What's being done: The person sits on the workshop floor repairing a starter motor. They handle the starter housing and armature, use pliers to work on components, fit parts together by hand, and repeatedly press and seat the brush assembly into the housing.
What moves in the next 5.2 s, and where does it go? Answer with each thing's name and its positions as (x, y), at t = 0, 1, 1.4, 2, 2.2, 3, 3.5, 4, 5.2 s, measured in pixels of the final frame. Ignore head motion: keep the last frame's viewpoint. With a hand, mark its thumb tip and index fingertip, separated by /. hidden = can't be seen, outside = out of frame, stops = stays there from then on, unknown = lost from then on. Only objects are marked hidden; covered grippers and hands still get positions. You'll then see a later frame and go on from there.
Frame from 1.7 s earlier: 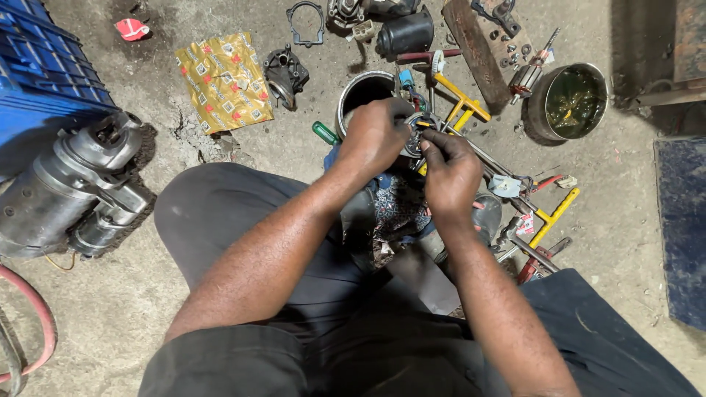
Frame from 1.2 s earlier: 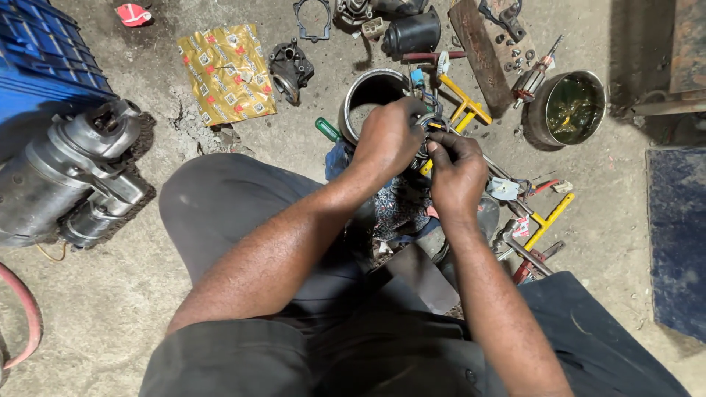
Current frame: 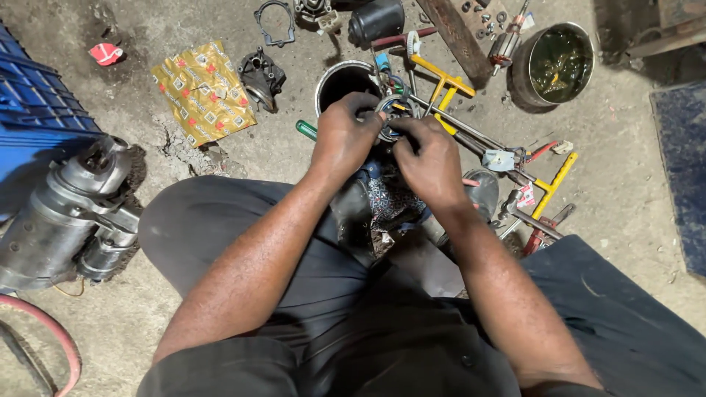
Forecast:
left hand: (381, 112)/(377, 106) (382, 128)/(376, 102) (380, 124)/(376, 101) (382, 124)/(376, 103) (383, 121)/(376, 101) (386, 123)/(376, 99) (387, 122)/(378, 100) (377, 118)/(371, 95) (386, 126)/(386, 112)
right hand: (402, 138)/(395, 121) (404, 141)/(396, 122) (401, 143)/(393, 124) (402, 136)/(402, 126) (404, 130)/(404, 123) (399, 122)/(402, 115) (399, 122)/(401, 116) (396, 127)/(398, 113) (396, 115)/(401, 108)

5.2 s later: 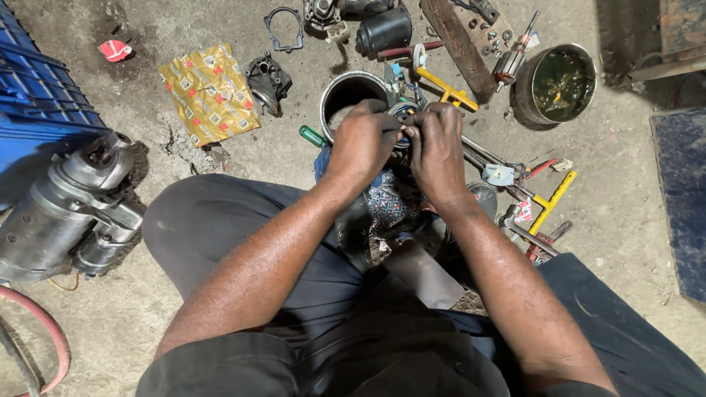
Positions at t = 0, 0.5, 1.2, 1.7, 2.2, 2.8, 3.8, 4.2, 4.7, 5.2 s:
left hand: (397, 137)/(397, 124) (394, 135)/(391, 126) (394, 137)/(395, 126) (395, 137)/(392, 126) (396, 137)/(394, 128) (394, 138)/(390, 130) (393, 138)/(386, 121) (385, 139)/(394, 131) (381, 147)/(393, 133) (376, 148)/(394, 139)
right hand: (408, 127)/(413, 120) (404, 139)/(407, 122) (404, 137)/(408, 125) (404, 140)/(409, 126) (406, 133)/(408, 124) (409, 139)/(408, 126) stops

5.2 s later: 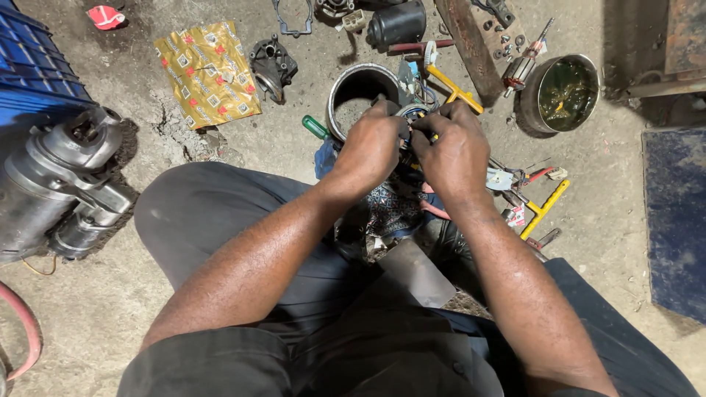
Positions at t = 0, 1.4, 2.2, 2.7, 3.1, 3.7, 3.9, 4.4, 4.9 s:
left hand: (385, 139)/(404, 132) (390, 137)/(399, 113) (392, 137)/(399, 114) (397, 136)/(399, 114) (400, 137)/(402, 110) (394, 136)/(413, 124) (394, 137)/(413, 130) (407, 140)/(405, 123) (408, 138)/(400, 111)

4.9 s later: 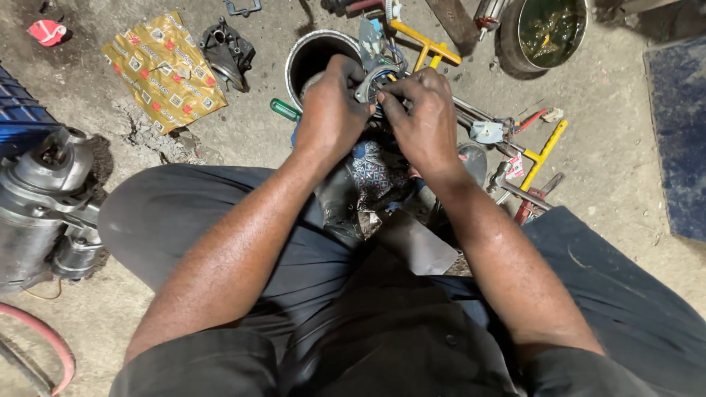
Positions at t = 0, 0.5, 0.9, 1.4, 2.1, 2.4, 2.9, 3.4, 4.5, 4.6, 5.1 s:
round metal brush holder assembly with blue connector: (381, 88) (375, 94) (373, 92) (378, 92) (386, 88) (399, 79) (401, 96) (409, 101) (399, 99) stops
left hand: (372, 102)/(356, 75) (365, 107)/(349, 76) (366, 105)/(353, 95) (358, 97)/(346, 93) (394, 135)/(395, 115) (470, 132)/(470, 123) (532, 145)/(525, 148) (557, 140)/(542, 141) (382, 94)/(379, 90) (380, 99)/(377, 93) (387, 105)/(385, 94)
right hand: (386, 95)/(390, 89) (379, 108)/(380, 92) (382, 104)/(381, 90) (382, 101)/(382, 86) (401, 106)/(392, 91) (407, 98)/(404, 87) (411, 119)/(413, 114) (427, 117)/(416, 114) (406, 112)/(405, 94) stops

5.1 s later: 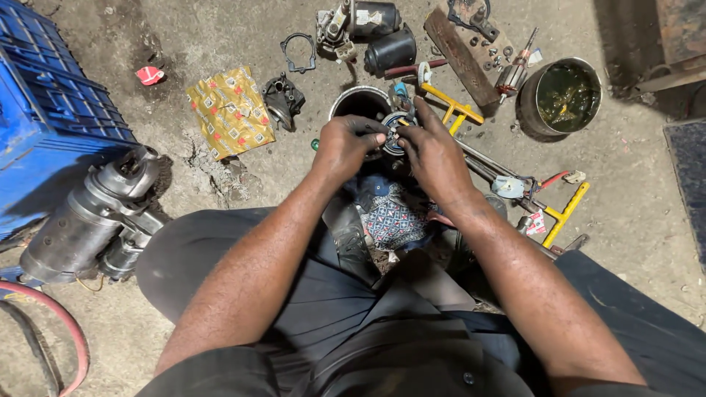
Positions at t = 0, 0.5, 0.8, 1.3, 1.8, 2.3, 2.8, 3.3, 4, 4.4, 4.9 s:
left hand: (384, 139)/(384, 130) (382, 119)/(380, 112) (390, 114)/(385, 103) (386, 134)/(385, 124) (391, 117)/(387, 106) (399, 123)/(398, 114) (398, 125)/(395, 114) (397, 127)/(393, 116) (395, 124)/(392, 115) (384, 136)/(384, 124) (372, 133)/(371, 127)

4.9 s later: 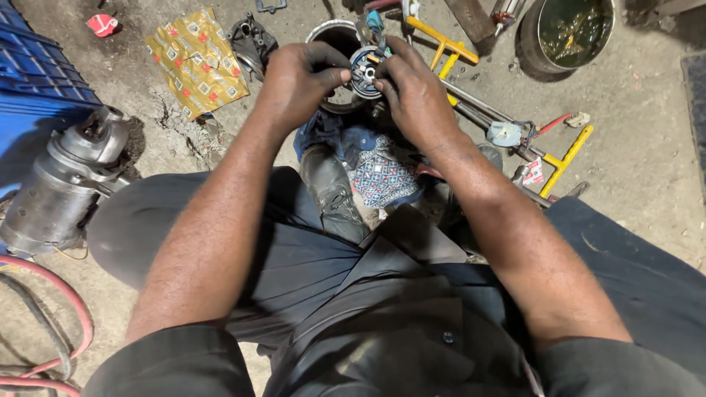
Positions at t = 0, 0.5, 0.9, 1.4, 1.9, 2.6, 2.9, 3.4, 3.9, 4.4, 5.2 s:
round metal brush holder assembly with blue connector: (368, 73) (369, 77) (368, 80) (366, 78) (373, 77) (370, 73) (370, 73) (370, 73) (373, 73) (364, 86) (360, 92)
left hand: (348, 75)/(347, 68) (372, 73)/(367, 55) (375, 62)/(371, 46) (372, 60)/(372, 42) (378, 77)/(382, 62) (362, 83)/(360, 70) (365, 86)/(365, 69) (366, 86)/(362, 66) (367, 85)/(363, 68) (354, 96)/(352, 87) (351, 103)/(332, 91)
right hand: (377, 85)/(384, 72) (374, 86)/(381, 69) (373, 87)/(380, 69) (373, 86)/(379, 70) (371, 84)/(377, 64) (381, 72)/(380, 63) (382, 75)/(378, 63) (377, 76)/(377, 64) (397, 57)/(395, 55) (486, 111)/(491, 107) (511, 85)/(519, 80)

